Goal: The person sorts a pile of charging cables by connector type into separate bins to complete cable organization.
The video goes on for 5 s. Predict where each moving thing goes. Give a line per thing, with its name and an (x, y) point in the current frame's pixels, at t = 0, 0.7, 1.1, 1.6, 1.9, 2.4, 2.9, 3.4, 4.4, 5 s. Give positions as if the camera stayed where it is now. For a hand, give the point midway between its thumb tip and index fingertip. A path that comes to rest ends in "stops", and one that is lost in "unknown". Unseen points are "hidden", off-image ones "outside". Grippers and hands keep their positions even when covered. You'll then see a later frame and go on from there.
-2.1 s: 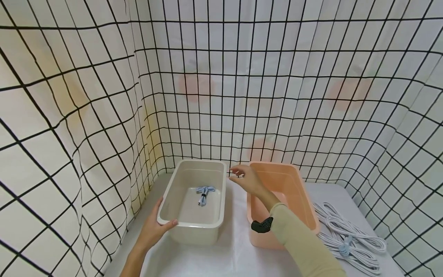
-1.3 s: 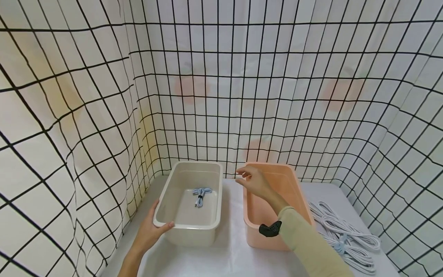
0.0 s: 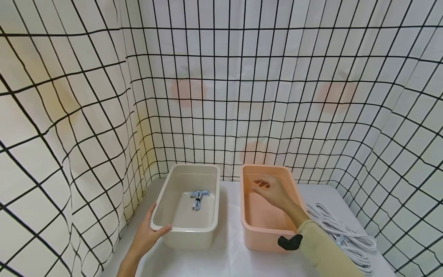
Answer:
right hand: (255, 183) (267, 187) (273, 187) (285, 192) (292, 194) (307, 202) (323, 210) (333, 225) (345, 245) (345, 242)

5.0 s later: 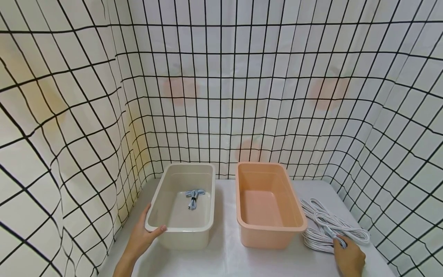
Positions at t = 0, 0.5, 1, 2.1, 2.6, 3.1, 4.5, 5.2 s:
small light blue bundled cable: (336, 238) (334, 229) (333, 222) (312, 196) (289, 187) (270, 180) (229, 173) (195, 169)
right hand: (340, 237) (338, 228) (337, 220) (313, 194) (291, 186) (273, 181) (233, 171) (199, 168)

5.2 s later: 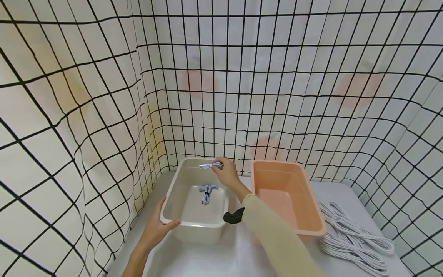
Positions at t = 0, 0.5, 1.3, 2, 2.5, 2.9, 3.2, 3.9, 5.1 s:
small light blue bundled cable: (211, 165) (221, 204) stops
left hand: (176, 207) (177, 207) (176, 207) (175, 207) (175, 207) (172, 201) (183, 195) (201, 193) (244, 196)
right hand: (215, 164) (208, 170) (214, 168) (217, 168) (218, 168) (223, 167) (228, 166) (242, 166) (277, 169)

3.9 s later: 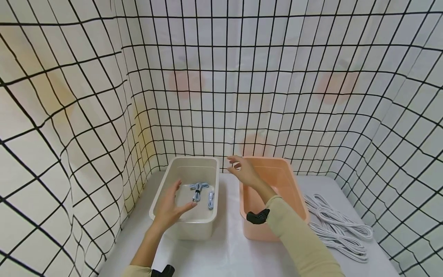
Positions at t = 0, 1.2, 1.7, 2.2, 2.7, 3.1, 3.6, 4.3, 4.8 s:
left hand: (191, 191) (232, 192) (244, 196) (253, 201) (254, 206) stops
right hand: (230, 162) (263, 165) (277, 167) (291, 172) (302, 179) (310, 186) (326, 205) (333, 234) (332, 234)

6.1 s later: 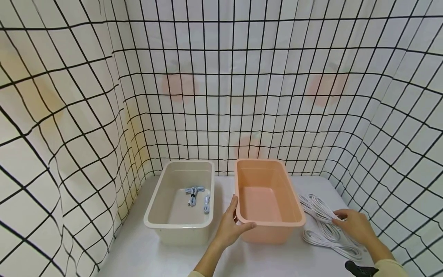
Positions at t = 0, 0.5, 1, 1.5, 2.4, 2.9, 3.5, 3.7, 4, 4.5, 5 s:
white coiled cable: (336, 218) (334, 206) (332, 196) (322, 187) (274, 180) (250, 206) stops
right hand: (336, 216) (333, 204) (330, 195) (319, 186) (275, 174) (269, 174) (273, 176) (275, 176) (278, 179) (287, 180) (300, 186)

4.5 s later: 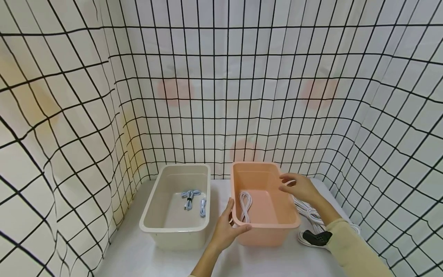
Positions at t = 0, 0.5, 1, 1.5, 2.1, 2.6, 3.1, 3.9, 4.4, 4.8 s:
white coiled cable: (305, 241) (305, 241) (305, 241) (305, 241) (305, 241) (305, 241) (323, 238) (328, 235) (333, 223) (336, 216)
right hand: (282, 181) (294, 187) (307, 196) (318, 209) (324, 228) (324, 242) (324, 242) (327, 242) (325, 228) (325, 220)

